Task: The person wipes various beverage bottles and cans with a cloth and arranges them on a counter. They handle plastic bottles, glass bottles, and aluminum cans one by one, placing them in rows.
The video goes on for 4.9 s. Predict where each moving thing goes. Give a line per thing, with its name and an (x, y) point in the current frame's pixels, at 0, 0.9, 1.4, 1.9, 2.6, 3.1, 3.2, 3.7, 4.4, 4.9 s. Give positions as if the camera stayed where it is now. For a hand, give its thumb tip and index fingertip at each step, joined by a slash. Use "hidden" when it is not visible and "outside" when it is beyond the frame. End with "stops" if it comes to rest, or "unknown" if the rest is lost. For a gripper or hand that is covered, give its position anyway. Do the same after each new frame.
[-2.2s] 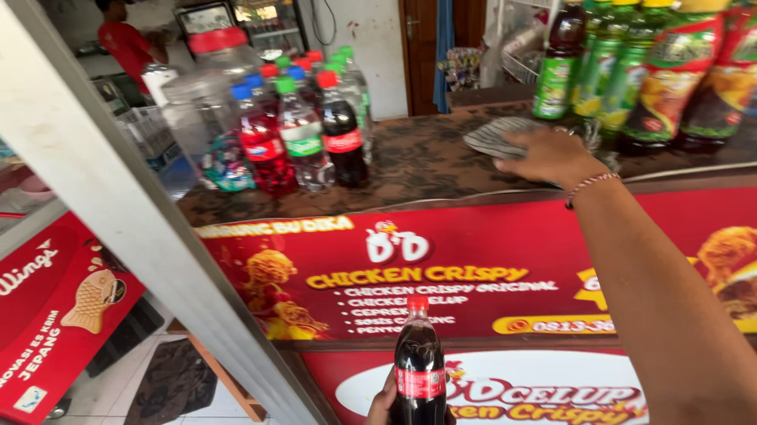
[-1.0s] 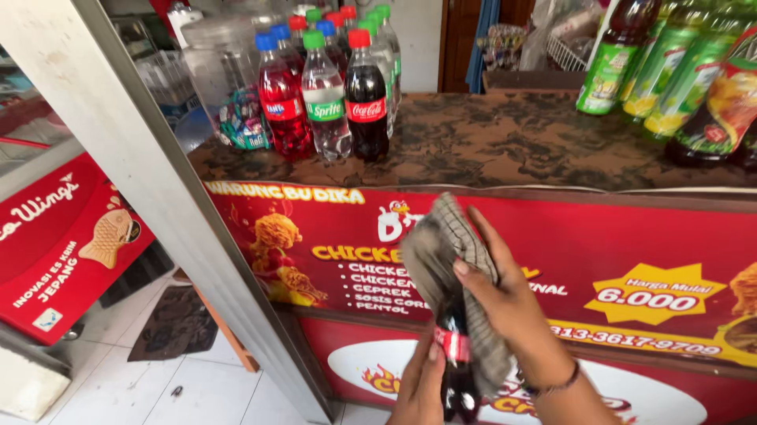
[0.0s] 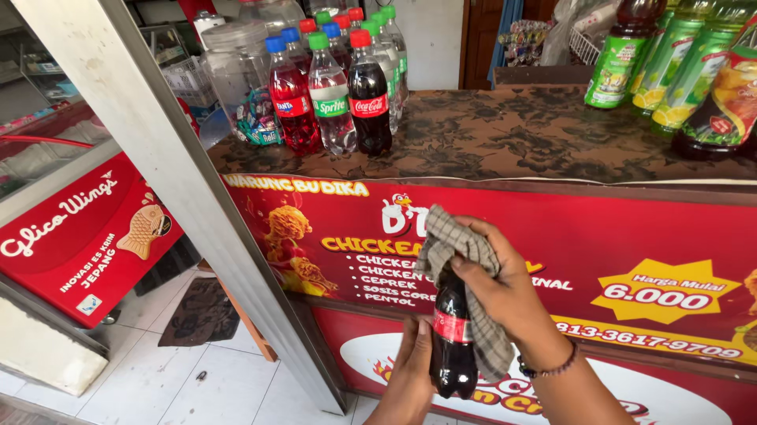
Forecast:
gray checkered cloth: (464, 266) (497, 260) (600, 141) stops
Coca-Cola bottle: (454, 331) (354, 280) (380, 267) (419, 167) (451, 44) (436, 52) (439, 50) (434, 66) (414, 84) (417, 90)
left hand: (419, 327)/(431, 316) (365, 308)/(344, 282) (359, 282)/(380, 259) (391, 187)/(415, 166) (441, 188)/(440, 158) (435, 184)/(437, 158) (435, 184)/(436, 157) (431, 182)/(434, 154) stops
right hand: (457, 260)/(456, 224) (499, 273)/(515, 242) (453, 202)/(461, 159) (431, 233)/(422, 147) (440, 88)/(476, 45) (424, 91)/(462, 57) (423, 91)/(464, 57) (426, 112)/(461, 71) (407, 136)/(436, 95) (434, 143)/(448, 107)

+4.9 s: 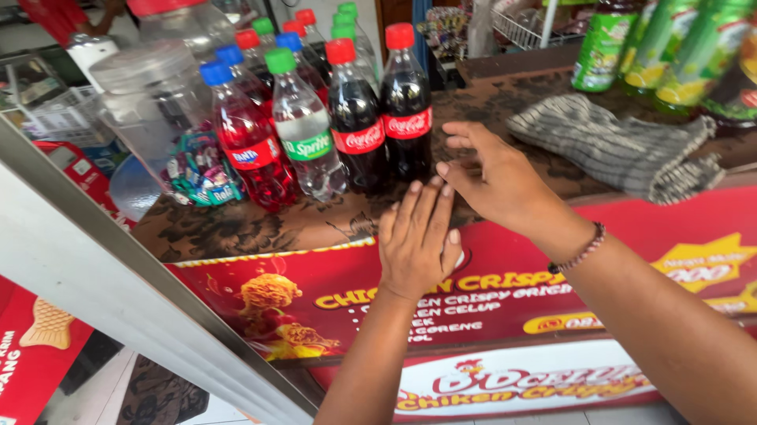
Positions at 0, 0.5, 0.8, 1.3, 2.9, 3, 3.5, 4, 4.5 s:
gray checkered cloth: (615, 148) (615, 148) (615, 148) (615, 148) (615, 148) (615, 148) (621, 118) (592, 386) (637, 351)
red Fanta bottle: hidden hidden outside outside outside outside (527, 415) (522, 309) outside
left hand: (451, 226)/(443, 186) (545, 348)/(536, 294) outside/(635, 395) outside outside outside/(626, 419) outside/(504, 372) (540, 402)/(528, 348) outside/(582, 373)
right hand: (443, 173)/(452, 127) (586, 372)/(610, 316) outside outside unknown

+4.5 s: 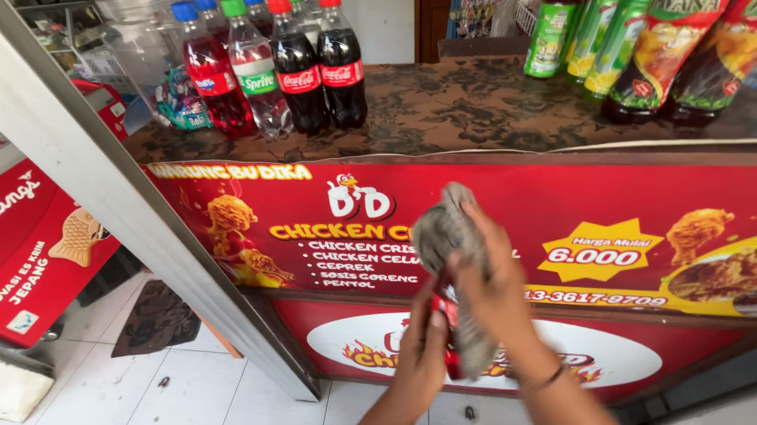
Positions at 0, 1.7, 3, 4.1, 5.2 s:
gray checkered cloth: (455, 254) (580, 42) (617, 139) stops
red Fanta bottle: (447, 321) (386, 250) (366, 37) (345, 30) hidden
left hand: (434, 318)/(434, 280) (360, 267)/(354, 232) (422, 186)/(405, 149) (421, 187)/(405, 149) outside/(593, 416)
right hand: (452, 265)/(454, 223) (589, 137)/(576, 100) (359, 70)/(366, 43) (367, 101)/(359, 62) outside

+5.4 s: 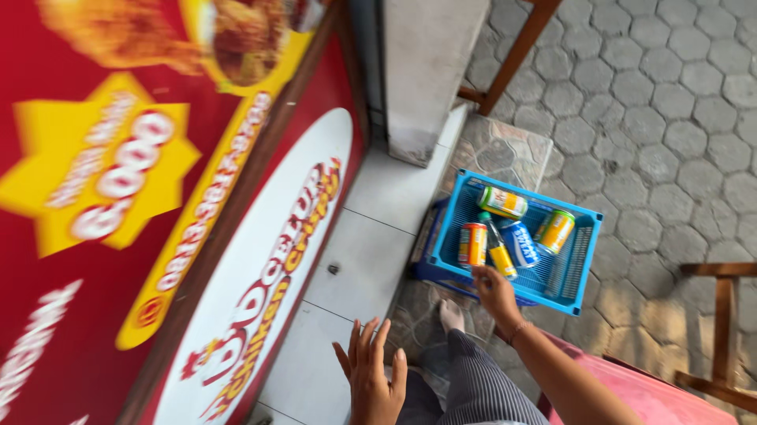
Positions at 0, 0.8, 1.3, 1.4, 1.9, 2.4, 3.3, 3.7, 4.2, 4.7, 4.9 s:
gray checkered cloth: outside outside outside outside outside outside (106, 414) hidden outside stops
orange-topped drink can: (473, 244) (472, 247) (320, 391) outside outside outside outside outside hidden hidden hidden
left hand: (400, 352)/(385, 323) (444, 316)/(432, 297) (299, 391)/(324, 340) outside/(274, 377) outside outside outside outside unknown
right hand: (476, 278)/(472, 269) (474, 253)/(471, 233) (359, 376)/(319, 324) (296, 412)/(233, 370) unknown

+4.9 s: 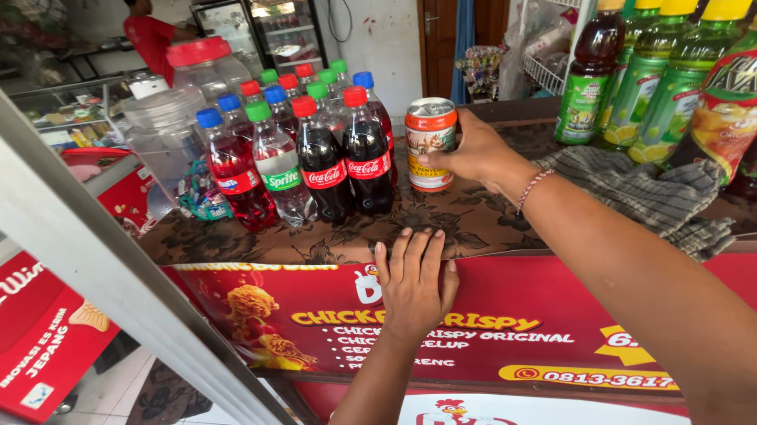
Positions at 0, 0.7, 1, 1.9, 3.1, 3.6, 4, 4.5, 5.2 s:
gray checkered cloth: (645, 195) (645, 195) (645, 195) (645, 195) (645, 195) (645, 195) (571, 162) (510, 284) (528, 325)
orange-topped drink can: (431, 145) (413, 146) (426, 132) stops
green-topped white and yellow can: hidden hidden hidden outside outside outside (487, 413) outside (502, 410)
left hand: (450, 263)/(437, 233) (446, 263)/(433, 233) (453, 266)/(433, 230) outside outside outside (440, 396)/(475, 362) (506, 405)/(518, 349) (479, 397)/(498, 350)
right hand: (424, 163)/(444, 125) (404, 167)/(437, 123) (429, 187)/(465, 121) outside outside outside (587, 188)/(586, 154) (520, 362)/(516, 305) (525, 413)/(542, 363)

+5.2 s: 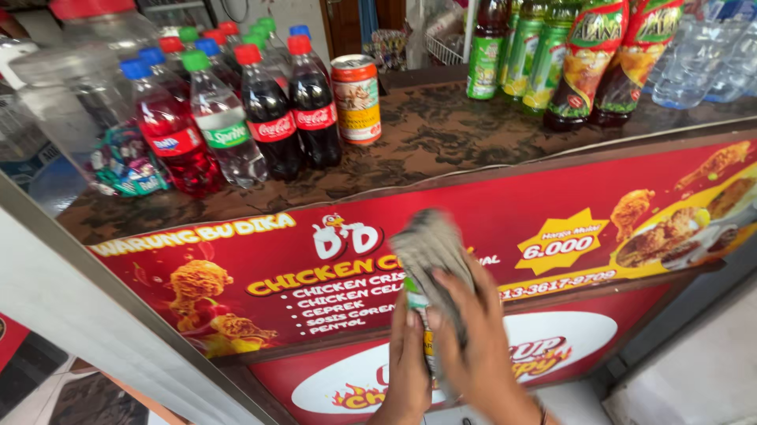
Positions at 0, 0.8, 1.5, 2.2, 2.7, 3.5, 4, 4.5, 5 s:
gray checkered cloth: (435, 260) (525, 135) stops
green-topped white and yellow can: (422, 319) (316, 145) (352, 116) (339, 98) (407, 106) stops
yellow can with green rim: outside outside outside outside outside outside outside outside (446, 374)
left hand: (406, 315)/(417, 283) (328, 171)/(301, 120) (374, 195)/(350, 154) (369, 189)/(342, 150) (395, 208)/(383, 167) outside outside outside (415, 375)/(435, 348)
right hand: (437, 313)/(445, 278) (383, 194)/(371, 124) (366, 153)/(374, 100) (346, 142)/(373, 103) (446, 245)/(478, 203) outside outside outside (549, 256)/(567, 225)

